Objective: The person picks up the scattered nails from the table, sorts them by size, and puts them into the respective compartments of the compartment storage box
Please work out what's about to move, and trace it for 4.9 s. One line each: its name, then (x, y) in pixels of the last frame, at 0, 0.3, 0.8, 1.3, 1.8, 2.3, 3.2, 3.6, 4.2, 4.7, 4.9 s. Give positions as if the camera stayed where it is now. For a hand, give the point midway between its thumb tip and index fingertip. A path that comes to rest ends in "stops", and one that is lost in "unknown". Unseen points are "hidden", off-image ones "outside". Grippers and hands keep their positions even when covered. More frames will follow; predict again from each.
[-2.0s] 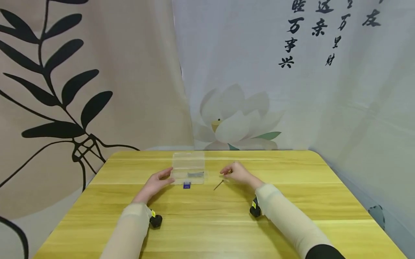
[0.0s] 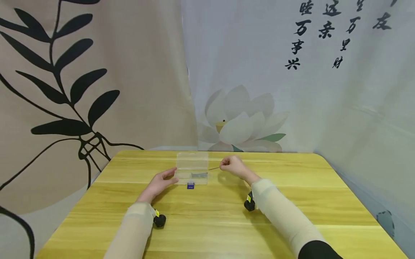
long metal nail: (215, 168) (203, 172) (200, 172) hidden hidden hidden hidden hidden hidden hidden hidden
short metal nail: hidden hidden hidden hidden (244, 178) (244, 177) (246, 176) (243, 162) (228, 166) (207, 175) (204, 176)
right hand: (216, 167) (204, 170) (202, 168) (230, 166) (242, 176) (242, 178) (242, 173) (240, 162) (225, 166) (203, 175) (201, 176)

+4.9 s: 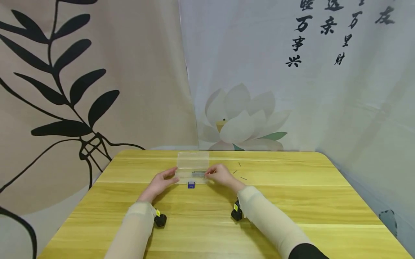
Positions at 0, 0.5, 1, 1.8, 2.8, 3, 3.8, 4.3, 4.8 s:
short metal nail: (244, 178) (244, 178) (244, 178) (245, 178) (246, 175) (244, 164) (230, 163) (208, 175) hidden
right hand: (201, 175) (215, 171) (239, 171) (242, 178) (242, 174) (241, 164) (226, 162) (205, 174) (208, 171)

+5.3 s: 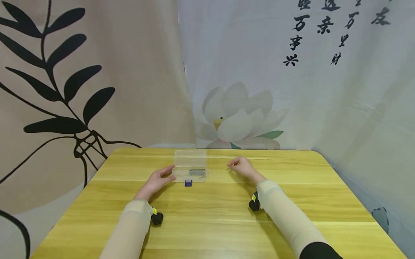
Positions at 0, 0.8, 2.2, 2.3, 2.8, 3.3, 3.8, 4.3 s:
short metal nail: (231, 170) (230, 171) (221, 173) (221, 173) (221, 174) (222, 169) (216, 159) (203, 172)
right hand: (225, 166) (226, 170) (217, 170) (217, 170) (218, 171) (219, 168) (214, 160) (199, 171)

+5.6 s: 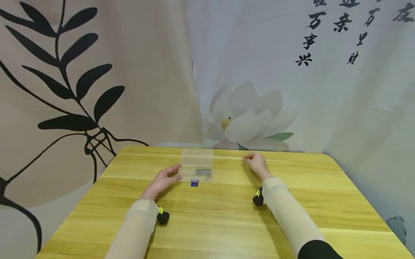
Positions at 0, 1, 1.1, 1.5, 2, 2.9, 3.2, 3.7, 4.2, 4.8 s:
short metal nail: (244, 163) (242, 164) (243, 164) (241, 161) (234, 156) (206, 173) hidden hidden hidden hidden
right hand: (239, 159) (240, 164) (240, 164) (236, 158) (229, 153) (203, 171) (209, 167) (208, 171) stops

